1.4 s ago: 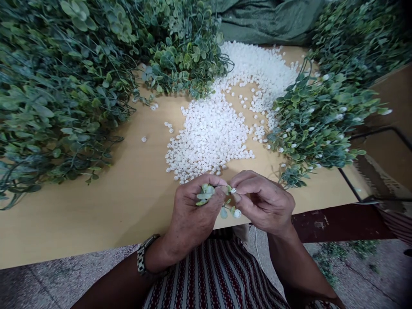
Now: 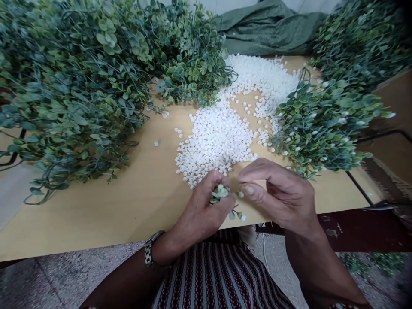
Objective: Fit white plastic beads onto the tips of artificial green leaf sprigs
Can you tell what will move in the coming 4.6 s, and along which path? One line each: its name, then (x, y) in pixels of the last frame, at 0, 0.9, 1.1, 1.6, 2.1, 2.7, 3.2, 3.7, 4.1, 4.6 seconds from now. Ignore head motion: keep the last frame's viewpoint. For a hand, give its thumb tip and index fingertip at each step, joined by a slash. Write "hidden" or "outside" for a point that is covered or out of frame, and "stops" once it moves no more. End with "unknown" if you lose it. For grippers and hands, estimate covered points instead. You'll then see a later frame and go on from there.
green leaf sprig: (224, 200) (218, 208) (215, 204) (216, 206) (226, 214) (226, 214) (226, 214) (226, 211) stops
white plastic bead: hidden hidden hidden (230, 179) (235, 191) (235, 191) (234, 191) (233, 189) stops
left hand: (232, 193)/(228, 193) (222, 192)/(221, 201) (219, 187)/(216, 193) (218, 186)/(218, 194) (232, 196)/(230, 210) (231, 196)/(231, 208) (230, 195)/(230, 206) (227, 194)/(229, 203) stops
right hand: (241, 189)/(236, 185) (232, 177)/(225, 179) (229, 177)/(224, 181) (234, 180)/(231, 185) (232, 195)/(232, 190) (233, 193)/(229, 191) (233, 193)/(235, 194) stops

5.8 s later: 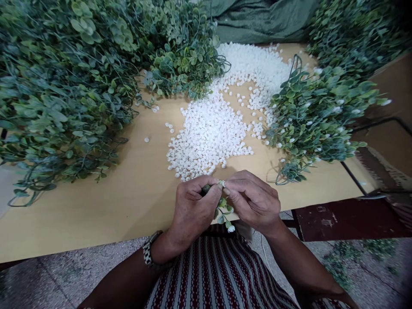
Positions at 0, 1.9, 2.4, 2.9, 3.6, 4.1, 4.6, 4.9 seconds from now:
green leaf sprig: (221, 204) (313, 108) (358, 101) hidden hidden hidden hidden hidden
green leaf sprig: hidden hidden hidden hidden outside (158, 141) (193, 168) (188, 164)
right hand: (227, 190)/(220, 188) (335, 109)/(335, 100) (316, 112)/(326, 87) (168, 148)/(161, 153) outside/(109, 15) (167, 140)/(185, 149) (192, 173)/(201, 188) (195, 173)/(194, 177)

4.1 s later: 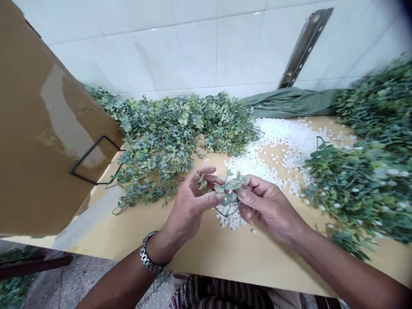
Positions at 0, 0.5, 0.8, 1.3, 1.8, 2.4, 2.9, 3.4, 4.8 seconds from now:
green leaf sprig: (227, 189) (246, 212) (241, 207) (238, 212) (242, 214) (253, 207) (253, 208) (253, 207) (250, 206)
left hand: (228, 196)/(217, 173) (260, 211)/(258, 215) (260, 208)/(261, 207) (251, 214)/(252, 215) (260, 218)/(249, 214) (273, 212)/(263, 211) (273, 217)/(266, 216) (271, 214)/(263, 214) (259, 214)/(258, 216)
right hand: (236, 191)/(241, 197) (246, 215)/(248, 231) (245, 216)/(242, 220) (264, 230)/(260, 237) (266, 229)/(261, 232) (269, 205)/(271, 210) (268, 210)/(268, 214) stops

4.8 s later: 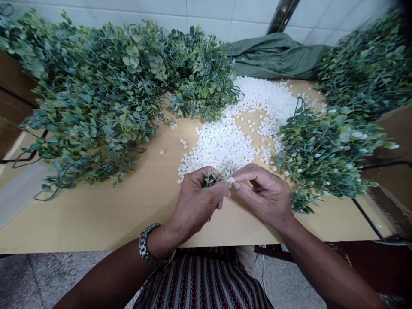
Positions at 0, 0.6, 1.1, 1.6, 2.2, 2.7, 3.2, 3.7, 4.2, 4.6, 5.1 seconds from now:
green leaf sprig: (216, 179) (216, 181) (216, 181) (217, 182) (222, 196) (209, 186) (214, 180) (215, 183) (214, 183) (214, 182) (217, 186)
white plastic bead: (232, 179) (230, 181) (229, 183) (232, 186) (237, 206) (225, 195) (230, 190) (234, 192) (232, 189) (231, 187) hidden
left hand: (225, 188)/(223, 189) (222, 189)/(223, 191) (223, 190)/(224, 193) (226, 192)/(227, 195) (231, 199)/(231, 209) (222, 191)/(219, 194) (229, 180)/(224, 184) (231, 181)/(230, 186) (227, 181)/(227, 187) (227, 180)/(227, 187) (226, 184)/(233, 186)
right hand: (235, 184)/(235, 187) (235, 184)/(232, 189) (233, 187)/(229, 190) (238, 186)/(234, 184) (248, 194)/(243, 196) (232, 188)/(232, 195) (236, 177)/(239, 182) (238, 180)/(242, 184) (237, 180)/(239, 186) (236, 181)/(238, 186) (238, 184)/(242, 186)

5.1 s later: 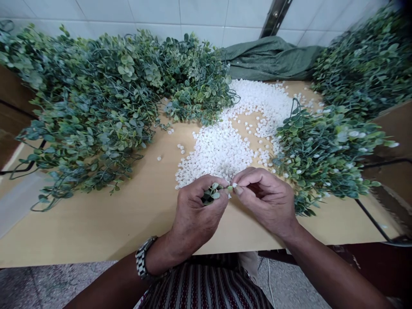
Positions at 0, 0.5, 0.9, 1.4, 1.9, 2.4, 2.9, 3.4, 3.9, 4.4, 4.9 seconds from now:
green leaf sprig: (214, 192) (215, 194) (216, 196) (215, 194) (215, 195) (215, 196) (217, 194) (226, 214) (217, 205) (222, 209) (224, 204)
left hand: (223, 190)/(231, 192) (224, 192)/(231, 199) (222, 194)/(231, 201) (224, 195)/(230, 202) (226, 194)/(230, 200) (225, 194)/(231, 202) (228, 197)/(230, 204) (237, 215)/(237, 223) (219, 196)/(219, 208) (229, 201)/(229, 208) (230, 198)/(234, 206)
right hand: (236, 189)/(239, 191) (236, 194)/(237, 200) (236, 197)/(237, 201) (237, 196)/(234, 195) (236, 198)/(233, 201) (235, 199)/(231, 204) (240, 199)/(236, 197) (241, 209)/(243, 219) (235, 187)/(234, 192) (238, 193)/(241, 199) (237, 194)/(236, 199)

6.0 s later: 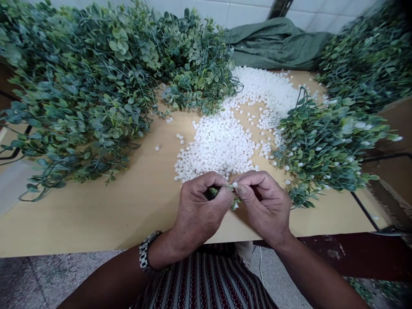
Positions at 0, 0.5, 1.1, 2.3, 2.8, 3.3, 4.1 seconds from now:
green leaf sprig: (222, 194) (222, 195) (222, 196) (250, 196) hidden hidden hidden
left hand: (227, 189)/(232, 201) (227, 190)/(231, 204) (227, 191)/(233, 206) (232, 191)/(225, 162) (183, 188)/(190, 189) (143, 178)/(151, 177) (129, 170)/(131, 151)
right hand: (237, 186)/(239, 191) (237, 188)/(237, 191) (235, 191)/(233, 193) (257, 197)/(252, 183) unknown

